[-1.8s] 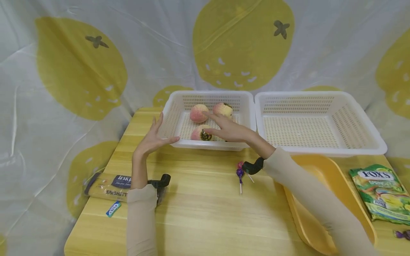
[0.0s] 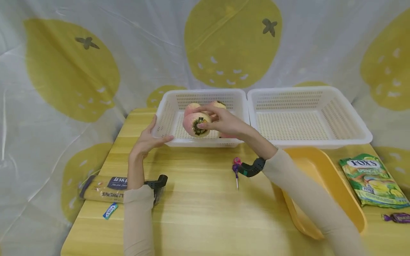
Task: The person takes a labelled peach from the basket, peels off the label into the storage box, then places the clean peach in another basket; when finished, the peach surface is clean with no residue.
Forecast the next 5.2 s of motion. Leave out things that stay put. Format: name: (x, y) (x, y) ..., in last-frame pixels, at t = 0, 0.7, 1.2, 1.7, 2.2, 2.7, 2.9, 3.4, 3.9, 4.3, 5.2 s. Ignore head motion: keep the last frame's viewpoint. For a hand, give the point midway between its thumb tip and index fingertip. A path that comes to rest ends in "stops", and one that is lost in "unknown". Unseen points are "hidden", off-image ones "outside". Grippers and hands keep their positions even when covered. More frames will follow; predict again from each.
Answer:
pink and yellow peach: (197, 124) (210, 175) (211, 177) (212, 176) stops
round black and gold label: (200, 126) (214, 174) (214, 177) (215, 172) (216, 174) (216, 173) (216, 172) (219, 166) (281, 163) (300, 170) (292, 172)
left hand: (158, 126) (157, 126) (154, 129) (200, 168) (207, 172) (209, 172) (208, 172) (206, 171) stops
right hand: (192, 120) (204, 170) (204, 171) (206, 168) (211, 167) (211, 166) (211, 165) (217, 161) (277, 154) (296, 161) (291, 163)

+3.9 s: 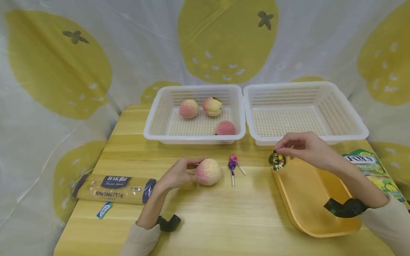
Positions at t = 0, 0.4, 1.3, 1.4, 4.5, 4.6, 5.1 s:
pink and yellow peach: (208, 172) (209, 172) (208, 172) (208, 172) (292, 124) (294, 122) (296, 111)
round black and gold label: (277, 161) (296, 167) (288, 169) stops
left hand: (200, 169) (200, 169) (200, 169) (200, 169) (284, 126) (284, 127) (224, 113)
right hand: (273, 152) (292, 158) (288, 160) (292, 159) unknown

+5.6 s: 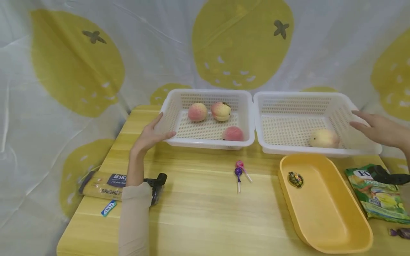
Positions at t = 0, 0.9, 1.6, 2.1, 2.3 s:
round black and gold label: (226, 104) (226, 104) (221, 105) (217, 106) (214, 106)

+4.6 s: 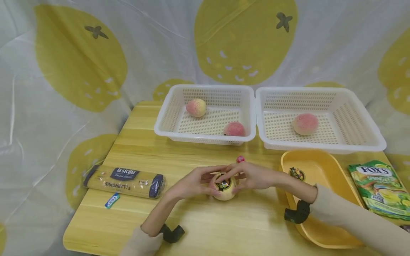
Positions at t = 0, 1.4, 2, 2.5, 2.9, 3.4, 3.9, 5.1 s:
round black and gold label: (224, 183) (228, 185) (226, 184) (227, 184) (230, 180) (276, 158) (309, 181) (309, 201)
right hand: (219, 188) (223, 180) (222, 178) (224, 181) (229, 177) (277, 154) (308, 176) (363, 118)

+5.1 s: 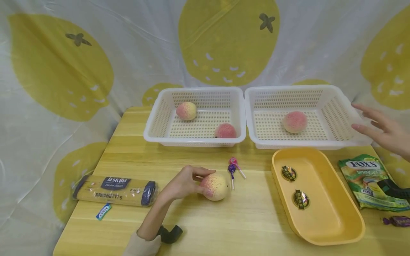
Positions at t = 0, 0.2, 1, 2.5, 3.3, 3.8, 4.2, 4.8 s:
pink and yellow peach: (215, 186) (215, 186) (227, 165) (262, 119) stops
left hand: (209, 183) (209, 184) (224, 161) (257, 132) (153, 125) unknown
right hand: (349, 114) (351, 112) (353, 120) (354, 120) (333, 103) (225, 119) (211, 132) (210, 132)

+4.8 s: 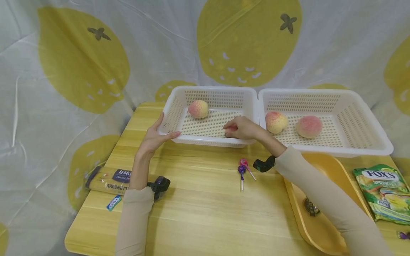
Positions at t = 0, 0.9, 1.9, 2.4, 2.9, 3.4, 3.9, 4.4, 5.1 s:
pink and yellow peach: (234, 132) (235, 146) (224, 177) (223, 175) (220, 177) stops
round black and gold label: hidden (229, 146) (218, 177) (218, 173) (218, 174) (218, 177) (219, 176) (220, 174) (296, 167)
right hand: (221, 131) (228, 136) (214, 168) (216, 166) (218, 169) (220, 171) (221, 171) (220, 170) (297, 160)

